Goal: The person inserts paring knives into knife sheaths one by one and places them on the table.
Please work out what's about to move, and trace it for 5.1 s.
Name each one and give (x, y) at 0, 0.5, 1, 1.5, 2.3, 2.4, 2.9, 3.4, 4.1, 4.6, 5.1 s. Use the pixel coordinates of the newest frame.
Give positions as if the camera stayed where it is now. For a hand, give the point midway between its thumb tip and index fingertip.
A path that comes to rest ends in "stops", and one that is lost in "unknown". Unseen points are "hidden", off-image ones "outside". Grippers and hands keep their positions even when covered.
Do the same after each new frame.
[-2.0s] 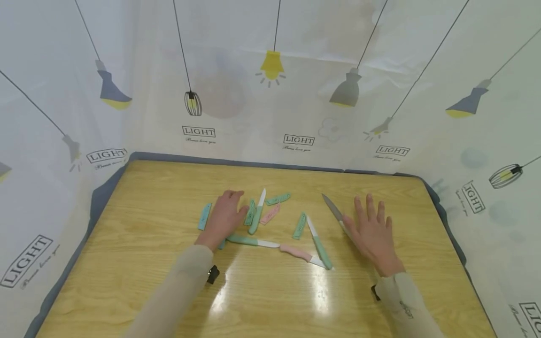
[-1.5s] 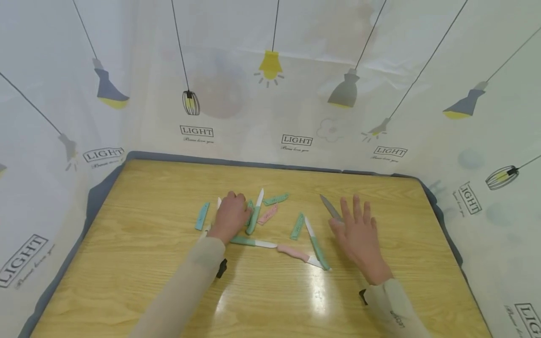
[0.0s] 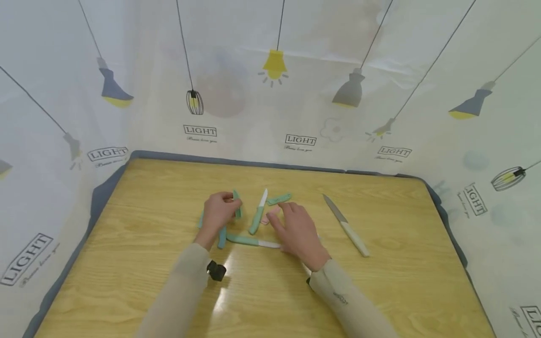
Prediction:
green knife sheath: (238, 205) (232, 202) (227, 208) (230, 209) (245, 215) (247, 215) (252, 216) (256, 213) (259, 211) (262, 212) (265, 211)
green-handled paring knife: (260, 210) (260, 210) (259, 209) (261, 210) (275, 222) (276, 224) (282, 237) (281, 247) (277, 253) stops
left hand: (240, 196) (234, 195) (230, 199) (234, 201) (248, 207) (250, 207) (254, 208) (257, 205) (261, 203) (264, 205) (266, 205)
right hand: (275, 208) (262, 214) (260, 213) (265, 215) (275, 221) (276, 221) (281, 234) (280, 244) (277, 249) stops

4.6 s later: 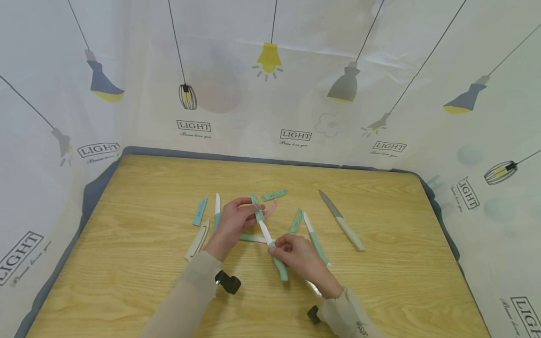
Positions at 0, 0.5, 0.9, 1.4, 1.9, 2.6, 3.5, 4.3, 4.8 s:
green knife sheath: (257, 208) (260, 208) (261, 208) (263, 208) (264, 209) (266, 210) (269, 213) (300, 210) (342, 202)
green-handled paring knife: (272, 248) (271, 247) (272, 247) (271, 243) (270, 240) (271, 237) (272, 235) (305, 234) (344, 224)
left hand: (259, 201) (262, 201) (263, 202) (265, 202) (266, 203) (268, 205) (270, 208) (259, 205) (244, 202)
right hand: (272, 245) (270, 245) (270, 243) (268, 238) (267, 235) (269, 232) (270, 232) (303, 229) (341, 217)

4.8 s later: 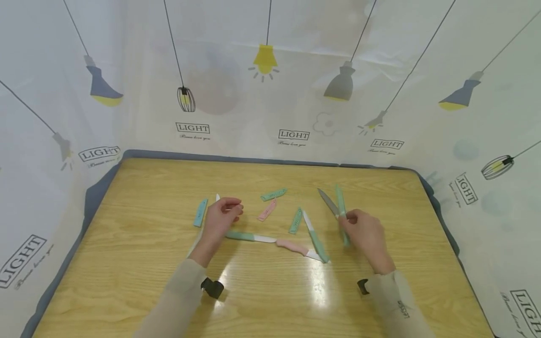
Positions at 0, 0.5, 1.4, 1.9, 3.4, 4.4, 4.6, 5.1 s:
green knife sheath: (341, 200) (358, 199) stops
green-handled paring knife: (343, 222) (362, 220) stops
pink knife sheath: (267, 210) (267, 210) (267, 210) (267, 210) (270, 206) (252, 206) (245, 208) (239, 214)
left hand: (243, 202) (234, 202) (225, 201) (224, 200) (271, 208) (258, 204) (253, 205) (247, 209)
right hand: (340, 215) (358, 214) (360, 216) (360, 213) (339, 218) (311, 228) (304, 232) (285, 239)

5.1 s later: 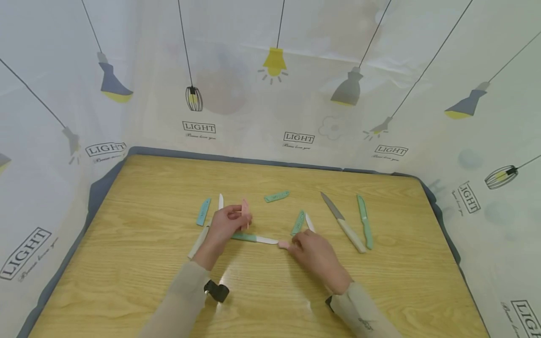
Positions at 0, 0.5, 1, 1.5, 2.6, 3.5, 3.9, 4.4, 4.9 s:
pink knife sheath: (245, 214) (245, 215) (245, 215) (248, 215) (245, 213) (248, 207) (251, 204) (253, 204) (256, 204)
pink-handled paring knife: (300, 252) (299, 251) (296, 248) (294, 258) (285, 259) (290, 241) (288, 237) (283, 240) (276, 248)
left hand: (250, 209) (251, 210) (251, 210) (254, 211) (251, 208) (253, 203) (255, 200) stops
right hand: (288, 241) (285, 242) (288, 229) (290, 236) (286, 253) (291, 239) (288, 236) (280, 236) (274, 241)

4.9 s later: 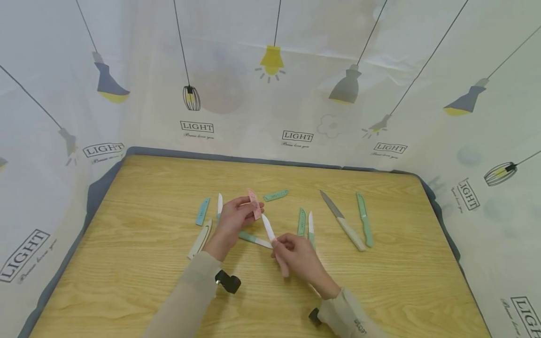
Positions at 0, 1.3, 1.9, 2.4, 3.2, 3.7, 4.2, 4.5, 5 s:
pink knife sheath: (254, 204) (260, 205) (261, 207) (265, 209) (267, 211) (269, 210) (267, 216) (267, 214) (284, 212)
pink-handled paring knife: (276, 247) (273, 249) (272, 249) (273, 246) (273, 241) (274, 237) (270, 241) (272, 240) (289, 237)
left hand: (258, 199) (263, 201) (265, 203) (268, 205) (271, 208) (272, 208) (270, 213) (270, 213) (266, 208)
right hand: (273, 240) (271, 243) (270, 242) (271, 239) (271, 235) (271, 229) (268, 232) (271, 235) (287, 233)

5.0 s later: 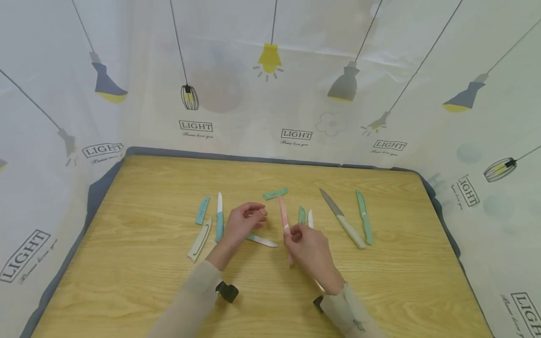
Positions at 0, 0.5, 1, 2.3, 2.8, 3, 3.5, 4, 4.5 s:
pink knife sheath: (283, 210) (325, 200) (361, 201) (377, 205) stops
pink-handled paring knife: (288, 236) (329, 223) (365, 222) (381, 222) stops
blue knife sheath: (203, 210) (203, 210) (203, 210) (203, 210) (203, 210) (203, 209) (204, 206) (204, 205) (211, 199)
left hand: (265, 207) (243, 209) (226, 214) (204, 204) (202, 202) (205, 203) (208, 208) (206, 203) (216, 196)
right hand: (287, 232) (327, 221) (362, 216) (376, 219) (377, 217) (379, 216) (375, 216) (370, 218) (356, 220)

